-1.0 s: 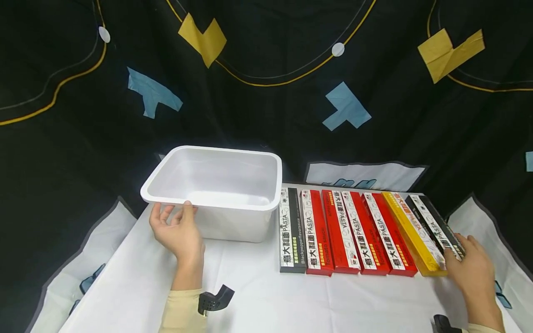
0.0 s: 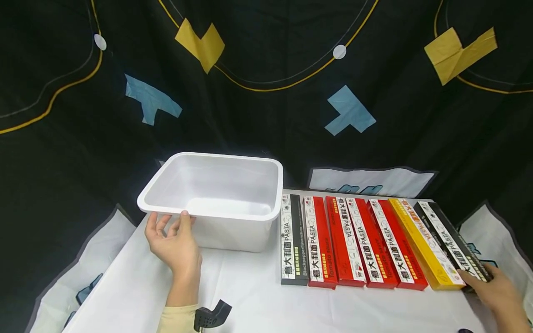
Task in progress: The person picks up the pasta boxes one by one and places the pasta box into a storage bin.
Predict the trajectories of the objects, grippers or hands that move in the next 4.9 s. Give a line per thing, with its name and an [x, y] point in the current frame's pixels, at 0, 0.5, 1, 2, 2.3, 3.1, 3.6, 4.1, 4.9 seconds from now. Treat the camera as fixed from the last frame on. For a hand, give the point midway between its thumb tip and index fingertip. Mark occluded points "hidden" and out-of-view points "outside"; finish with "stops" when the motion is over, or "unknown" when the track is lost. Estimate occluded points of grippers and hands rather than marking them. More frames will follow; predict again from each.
black pasta box: [451, 240] [451, 240] [462, 241] [419, 205] [393, 193] [318, 175] [275, 177] [242, 181] [229, 189]
right hand: [464, 269] [465, 269] [479, 263] [443, 226] [417, 209] [344, 183] [300, 180] [268, 179] [243, 183]

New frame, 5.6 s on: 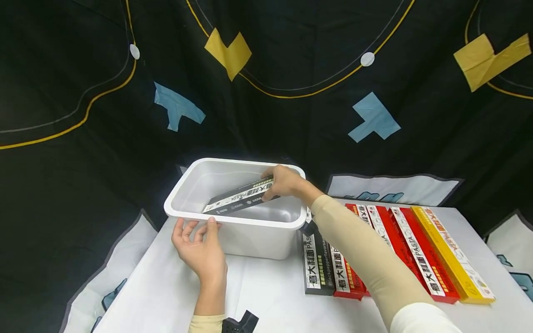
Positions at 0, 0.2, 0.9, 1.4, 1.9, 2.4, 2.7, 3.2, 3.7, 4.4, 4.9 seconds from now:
black pasta box: [242, 196] [243, 198] [250, 212] stops
yellow pasta box: [451, 253] [451, 253] [451, 253] [451, 253] [451, 253] [451, 253] [451, 253] [451, 253] [455, 252] [457, 246] [469, 247]
right hand: [257, 189] [260, 192] [260, 179] [287, 183] [325, 194] [372, 209] [412, 220] [460, 258] [462, 276] [466, 272] [479, 268]

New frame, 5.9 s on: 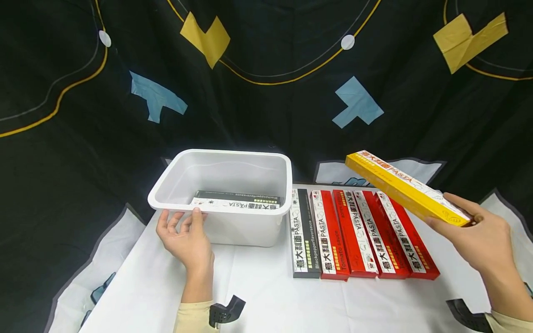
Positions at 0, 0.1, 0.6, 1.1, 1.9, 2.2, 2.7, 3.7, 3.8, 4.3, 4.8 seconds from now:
yellow pasta box: [405, 189] [395, 184] [348, 171] [299, 174] [239, 192] [229, 192] [230, 197] hidden hidden hidden hidden
right hand: [430, 207] [423, 202] [376, 184] [331, 182] [267, 191] [253, 188] [242, 192] [243, 186] [247, 184] [274, 187] [319, 197]

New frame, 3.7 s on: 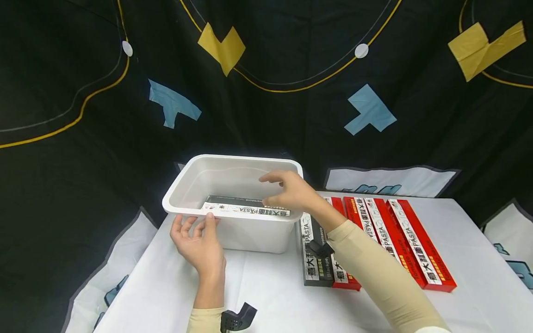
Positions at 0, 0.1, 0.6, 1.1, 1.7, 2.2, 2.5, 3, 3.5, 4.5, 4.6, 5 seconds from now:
red pasta box: [420, 243] [420, 243] [420, 243] [420, 243] [420, 243] [420, 243] [422, 241] [419, 239] [427, 235] [445, 225] [445, 223] [433, 208]
right hand: [255, 191] [259, 190] [287, 193] [332, 204] [396, 219] [427, 245] [422, 252] [418, 269] [434, 258] [465, 242] [466, 240] [453, 226]

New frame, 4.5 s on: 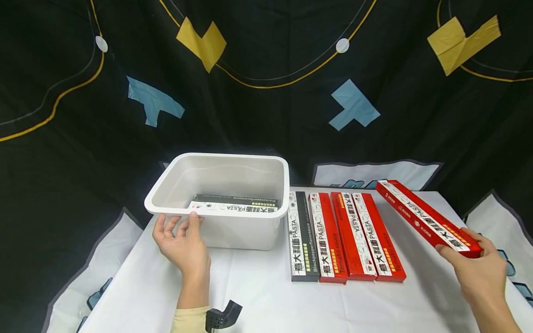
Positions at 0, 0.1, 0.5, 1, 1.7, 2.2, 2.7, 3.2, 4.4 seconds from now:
red pasta box: [426, 217] [426, 215] [413, 200] [373, 187] [305, 172] [270, 174] [242, 183] [230, 188] [233, 200]
right hand: [446, 233] [446, 231] [434, 217] [398, 201] [331, 182] [295, 176] [263, 177] [247, 178] [264, 171]

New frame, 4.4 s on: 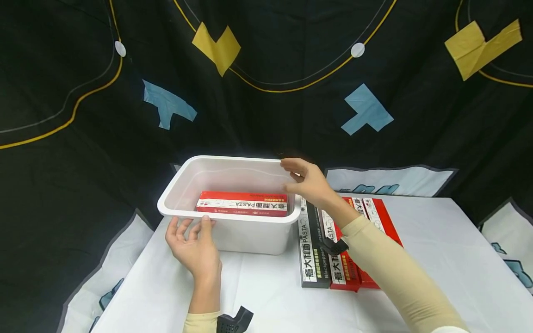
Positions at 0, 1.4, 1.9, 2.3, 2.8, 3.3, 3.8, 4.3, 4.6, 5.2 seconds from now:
red pasta box: [384, 222] [384, 222] [395, 241] [395, 240] [392, 239] [407, 236] [420, 228] [414, 208] [401, 192] [340, 178]
right hand: [276, 175] [368, 225] [388, 260] [395, 263] [388, 266] [412, 251] [432, 242] [431, 222] [421, 207] [364, 187]

